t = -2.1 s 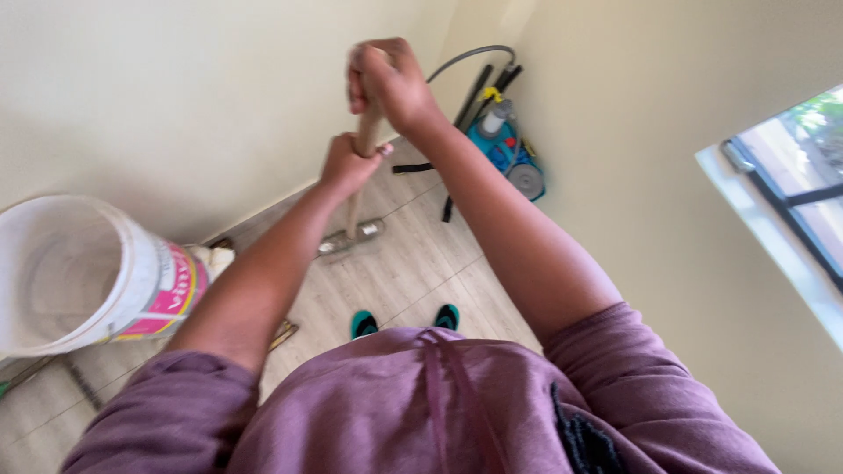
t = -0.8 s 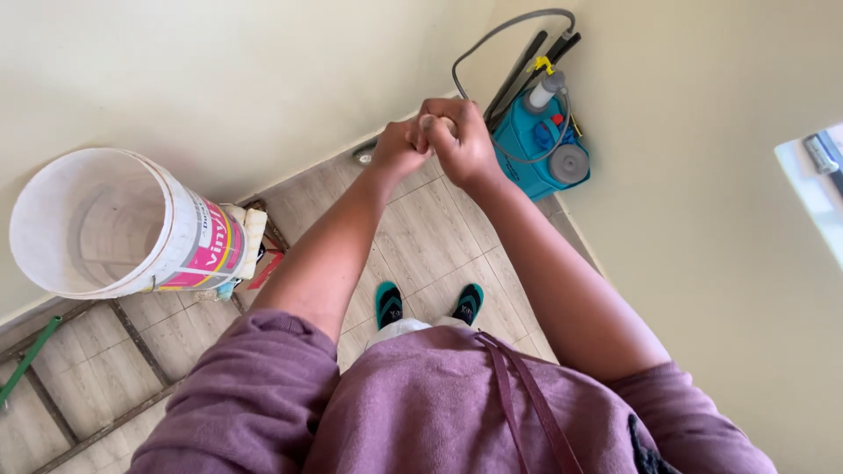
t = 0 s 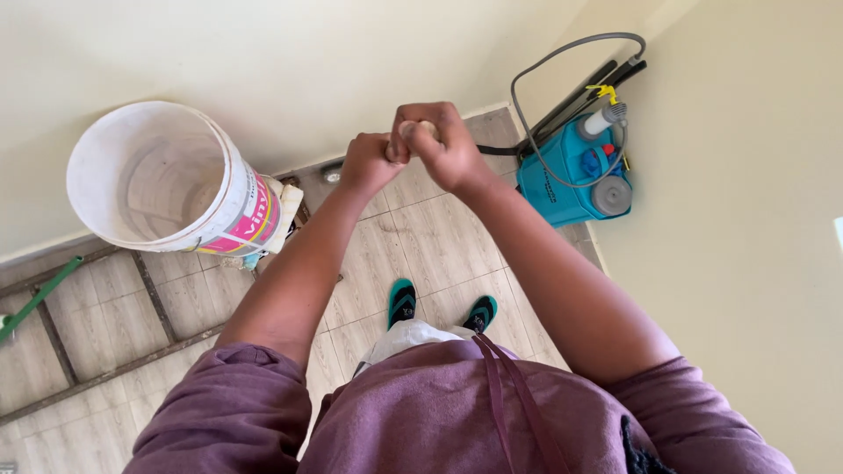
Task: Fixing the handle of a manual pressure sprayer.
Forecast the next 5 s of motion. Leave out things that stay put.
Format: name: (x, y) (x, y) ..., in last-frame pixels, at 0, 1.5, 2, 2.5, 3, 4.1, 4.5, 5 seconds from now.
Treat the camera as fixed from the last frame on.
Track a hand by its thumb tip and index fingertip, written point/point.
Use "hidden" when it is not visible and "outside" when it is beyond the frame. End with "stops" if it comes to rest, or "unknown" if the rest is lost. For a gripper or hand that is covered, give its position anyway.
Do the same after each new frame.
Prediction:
wooden-handled broom: (393, 147) (567, 113) (542, 133) (551, 106) (503, 79) (465, 114) (464, 108) (472, 113)
left hand: (409, 152)/(399, 159) (568, 131)/(561, 130) (543, 147)/(539, 128) (576, 98)/(566, 94) (530, 102)/(525, 88) (482, 127)/(470, 119) (485, 119)/(475, 112) (484, 123)/(495, 97)
right hand: (404, 132)/(405, 152) (622, 84)/(607, 104) (572, 63)/(561, 96) (567, 20)/(572, 59) (491, 55)/(499, 68) (494, 19)/(496, 43) (502, 4)/(499, 38) (464, 22)/(463, 52)

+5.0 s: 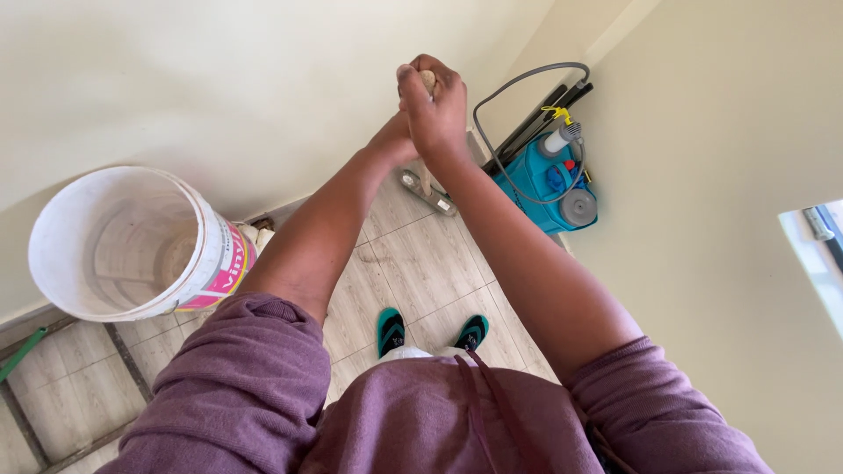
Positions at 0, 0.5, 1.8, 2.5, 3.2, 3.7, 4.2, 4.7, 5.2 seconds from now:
wooden-handled broom: (424, 147) (371, 156) (384, 289) (417, 312) (447, 353) (429, 342) (413, 414) (444, 381) (402, 391)
left hand: (439, 154)/(447, 130) (383, 168)/(380, 156) (397, 280)/(389, 284) (435, 289)/(434, 290) (462, 330)/(453, 333) (451, 317)/(445, 304) (432, 386)/(415, 393) (460, 341)/(454, 349) (431, 346)/(422, 349)
right hand: (402, 72)/(405, 97) (350, 94)/(356, 116) (378, 305)/(389, 315) (434, 354)/(439, 351) (456, 292)/(463, 310) (426, 386)/(427, 374) (405, 370)/(413, 388) (453, 334)/(463, 355) (406, 432)/(417, 445)

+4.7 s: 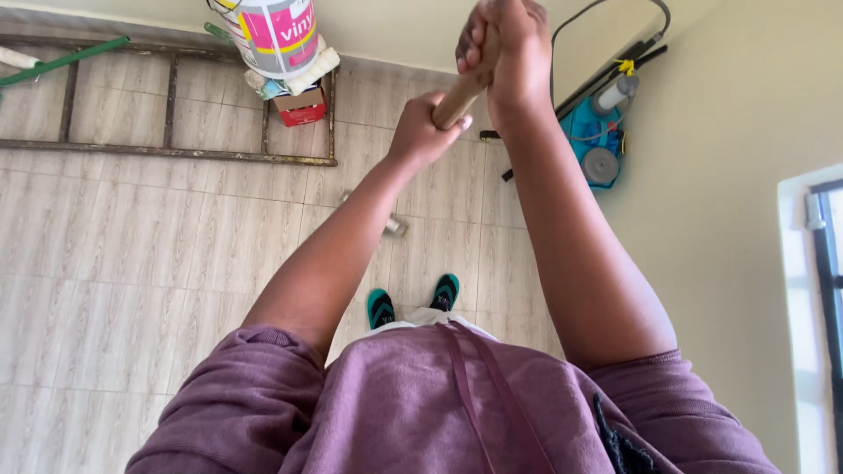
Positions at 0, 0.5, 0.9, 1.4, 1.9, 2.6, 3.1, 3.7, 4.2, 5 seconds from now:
wooden-handled broom: (441, 121) (390, 152) (388, 163) (409, 150) (417, 146) (415, 155) (492, 36) outside outside (399, 7)
left hand: (464, 123)/(455, 132) (427, 154)/(416, 155) (414, 168)/(391, 173) (441, 148)/(420, 111) (439, 150)/(435, 144) (440, 157)/(427, 168) (517, 58)/(510, 47) outside (421, 12)/(408, 21) (414, 36)/(403, 42)
right hand: (490, 1)/(487, 37) (390, 141)/(394, 160) (422, 57)/(418, 83) (449, 39)/(444, 70) (415, 88)/(415, 119) (447, 54)/(436, 89) outside outside outside outside

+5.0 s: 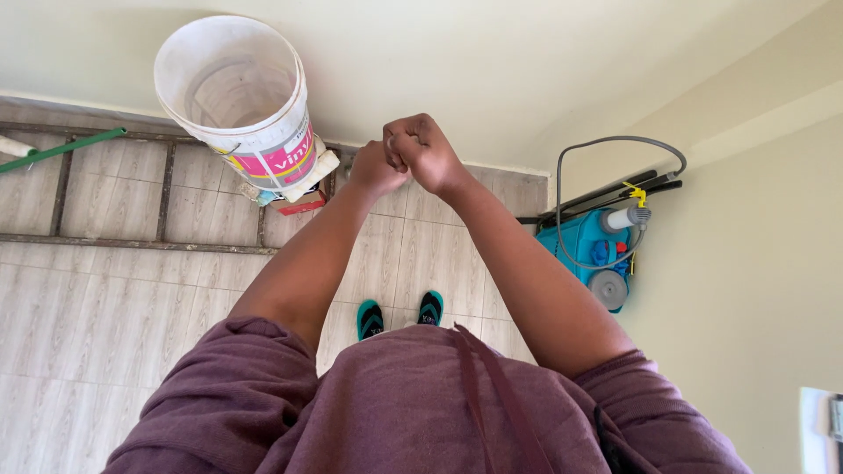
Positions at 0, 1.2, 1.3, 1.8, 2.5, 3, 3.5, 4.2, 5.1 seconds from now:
wooden-handled broom: (393, 155) (434, 157) (448, 144) (448, 164) (473, 143) (437, 132) (392, 132) (388, 152) (450, 150)
left hand: (409, 166)/(399, 169) (451, 162)/(441, 173) (461, 150)/(453, 161) (474, 172)/(470, 167) (488, 158)/(474, 157) (461, 124)/(461, 129) (408, 121)/(402, 123) (406, 158)/(394, 157) (463, 162)/(454, 162)
right hand: (397, 143)/(411, 158) (460, 51)/(461, 78) (479, 36)/(478, 67) (459, 119)/(456, 145) (514, 47)/(503, 80) (425, 85)/(428, 105) (369, 55)/(367, 85) (369, 59)/(380, 88) (469, 84)/(466, 111)

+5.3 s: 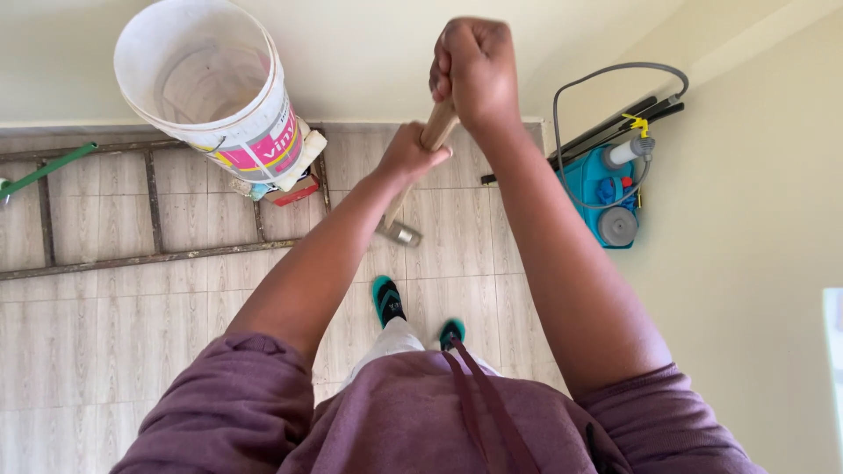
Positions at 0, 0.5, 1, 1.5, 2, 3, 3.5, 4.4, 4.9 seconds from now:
wooden-handled broom: (428, 145) (384, 144) (379, 173) (415, 168) (402, 212) (462, 244) (444, 263) (483, 271) (461, 295)
left hand: (450, 154)/(437, 159) (408, 146)/(406, 151) (397, 168)/(383, 173) (434, 169)/(423, 172) (427, 215)/(407, 210) (490, 246)/(487, 235) (463, 272)/(439, 268) (513, 269)/(506, 260) (475, 305)/(459, 300)
right hand: (455, 28)/(454, 65) (386, 118)/(389, 137) (368, 67)/(376, 102) (422, 88)/(422, 121) (425, 124)/(419, 153) (484, 238)/(474, 256) (509, 187)/(493, 210) (520, 256)/(501, 273) (541, 245)/(528, 261)

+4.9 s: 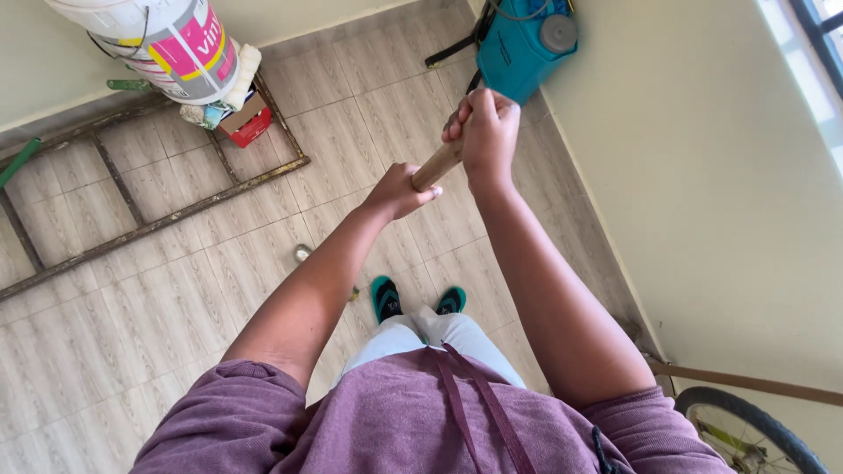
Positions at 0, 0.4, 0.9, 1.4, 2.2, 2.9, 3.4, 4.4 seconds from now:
wooden-handled broom: (419, 183) (423, 166) (417, 152) (421, 194) (387, 183) (346, 236) (398, 200) (376, 249)
left hand: (442, 193)/(426, 195) (447, 175)/(437, 181) (457, 145)/(444, 143) (440, 209)/(436, 208) (422, 175)/(426, 172) (368, 248)/(352, 251) (431, 203)/(419, 205) (395, 258)/(389, 259)
right hand: (477, 93)/(468, 115) (485, 60)/(477, 92) (420, 114)/(419, 136) (471, 93)/(458, 119) (393, 125)/(386, 152) (370, 156)/(364, 176) (435, 88)/(426, 130) (413, 167)/(407, 191)

